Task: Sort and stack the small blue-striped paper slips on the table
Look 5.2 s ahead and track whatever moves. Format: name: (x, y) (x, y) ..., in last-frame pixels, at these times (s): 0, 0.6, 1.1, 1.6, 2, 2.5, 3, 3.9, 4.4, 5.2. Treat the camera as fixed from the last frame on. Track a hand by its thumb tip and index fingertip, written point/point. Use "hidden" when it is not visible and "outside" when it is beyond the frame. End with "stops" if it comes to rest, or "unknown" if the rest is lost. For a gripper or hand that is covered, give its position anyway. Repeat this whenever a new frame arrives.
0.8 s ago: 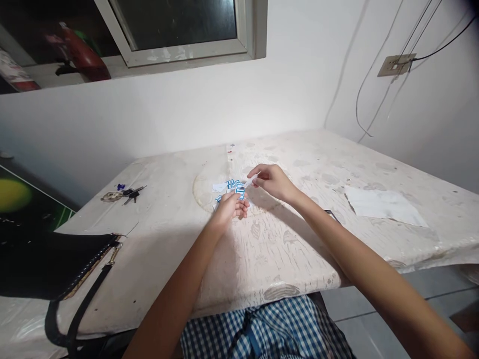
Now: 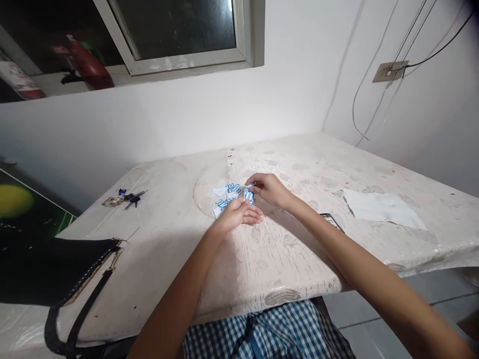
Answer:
left hand: (252, 199)/(253, 202) (252, 196)/(257, 199) (252, 196)/(256, 198) (257, 200)/(258, 198) (257, 199)/(257, 197) (245, 192)/(252, 193) (242, 192)/(247, 190) (240, 187)/(246, 193) (242, 189)/(243, 196) (241, 189)/(249, 196)
right hand: (251, 188)/(246, 187) (248, 191)/(242, 189) (248, 191)/(244, 189) (249, 189)/(242, 185) (250, 189)/(242, 184) (248, 185)/(242, 176) (247, 187)/(240, 180) (243, 188)/(233, 185) (247, 191)/(234, 189) (251, 186)/(240, 187)

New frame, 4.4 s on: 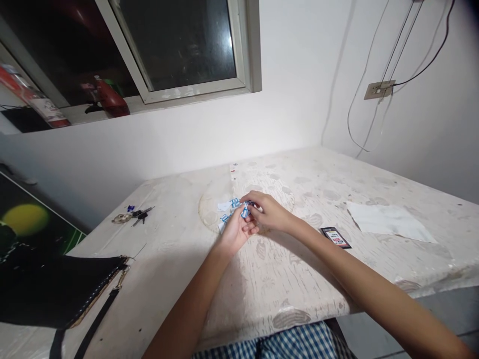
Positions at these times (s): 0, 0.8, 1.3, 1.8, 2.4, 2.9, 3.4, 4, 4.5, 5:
stack of blue-striped paper slips: (245, 210) (249, 207) (248, 207) (231, 198) (212, 198) (236, 204) (253, 206) stops
blue-striped paper slip: hidden hidden hidden hidden (233, 221) (251, 202) (253, 197) (251, 198) (255, 188) (253, 202)
left hand: (247, 204)/(249, 211) (246, 204)/(254, 211) (246, 206)/(252, 209) (234, 204)/(235, 204) (216, 203)/(217, 201) (237, 207)/(241, 209) (255, 208)/(259, 207) stops
right hand: (252, 206)/(239, 204) (256, 201)/(245, 202) (255, 202)/(245, 202) (252, 201)/(245, 190) (237, 234)/(240, 235) (253, 194)/(253, 200) (256, 192)/(255, 194) (257, 194)/(253, 196) (262, 187)/(259, 190) (257, 200)/(254, 198)

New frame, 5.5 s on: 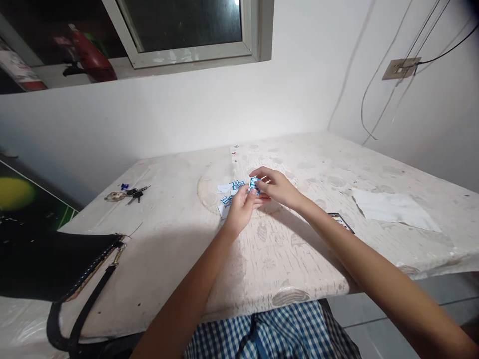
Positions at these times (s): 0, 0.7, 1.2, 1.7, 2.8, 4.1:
stack of blue-striped paper slips: (254, 184) (249, 185) (253, 186) (255, 191) (254, 196) (224, 185)
left hand: (260, 187)/(260, 188) (256, 186)/(255, 184) (253, 189)/(255, 192) (251, 194)/(252, 197) (250, 197)/(255, 192) (228, 190)/(227, 180)
right hand: (258, 183)/(250, 178) (256, 183)/(243, 182) (257, 187)/(247, 178) (259, 197)/(250, 189) (255, 200)/(248, 196) (246, 205)/(243, 203)

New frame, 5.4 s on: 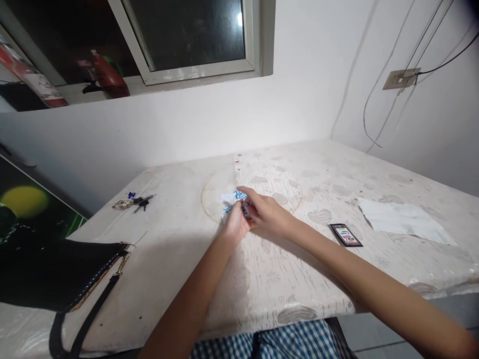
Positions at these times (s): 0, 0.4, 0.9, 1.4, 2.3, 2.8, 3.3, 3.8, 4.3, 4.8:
stack of blue-striped paper slips: (245, 208) (246, 211) (248, 212) (247, 211) (248, 212) (249, 210) (248, 205) (252, 209) (222, 197) (227, 199)
left hand: (246, 201)/(250, 202) (249, 203)/(251, 205) (253, 208)/(253, 203) (246, 201)/(250, 199) (245, 199)/(249, 199) (249, 201)/(250, 199) (250, 201)/(251, 200) (254, 206)/(255, 209) (224, 197)/(224, 195) (229, 198)/(229, 195)
right hand: (251, 210)/(236, 190) (248, 207)/(243, 192) (247, 208)/(242, 205) (249, 204)/(241, 204) (249, 220)/(247, 215) (252, 214)/(250, 211) (254, 202)/(246, 189) (258, 206)/(252, 202) (255, 224)/(252, 213) (259, 211)/(261, 217)

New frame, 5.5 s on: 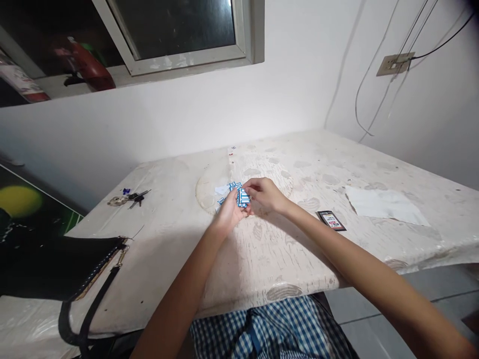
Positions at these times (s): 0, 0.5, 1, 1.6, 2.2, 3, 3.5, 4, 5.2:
stack of blue-striped paper slips: (241, 197) (242, 201) (204, 194) (214, 194) (234, 198) (219, 191) (204, 193) (207, 191) (242, 197)
blue-striped paper slip: hidden hidden (226, 203) (233, 203) (243, 190) (238, 206) hidden hidden hidden
blue-striped paper slip: hidden hidden hidden hidden hidden hidden hidden (234, 197) (251, 183)
left hand: (238, 188)/(246, 192) (242, 191)/(248, 192) (206, 192)/(204, 191) (214, 191)/(214, 191) (233, 190)/(238, 193) (216, 185)/(222, 188) (203, 189)/(203, 189) (207, 187)/(209, 188) (243, 201)/(244, 197)

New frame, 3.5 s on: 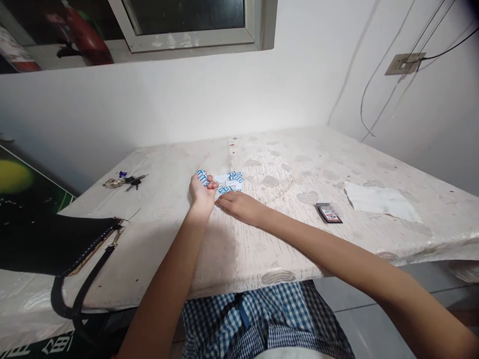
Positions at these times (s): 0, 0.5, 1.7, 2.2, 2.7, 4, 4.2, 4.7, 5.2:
stack of blue-striped paper slips: (203, 178) (206, 177) (242, 185) (247, 193) (243, 185) (244, 185) (244, 186) (245, 191) (240, 190)
blue-striped paper slip: hidden (233, 185) (251, 171) (249, 181) (250, 174) (254, 164) (252, 166) (248, 179) (245, 176)
left hand: (201, 175)/(202, 175) (206, 173)/(209, 173) (243, 188)/(244, 184) (242, 174)/(253, 188) (243, 177)/(248, 181) (247, 186)/(247, 180) (248, 186)/(248, 181) (251, 188)/(250, 184) (243, 185)/(243, 179)
right hand: (223, 209)/(216, 208) (240, 185)/(231, 180) (256, 171)/(245, 164) (255, 185)/(235, 177) (252, 175)/(241, 170) (254, 169)/(252, 160) (252, 171)/(249, 161) (250, 179)/(239, 168) (248, 180)/(239, 164)

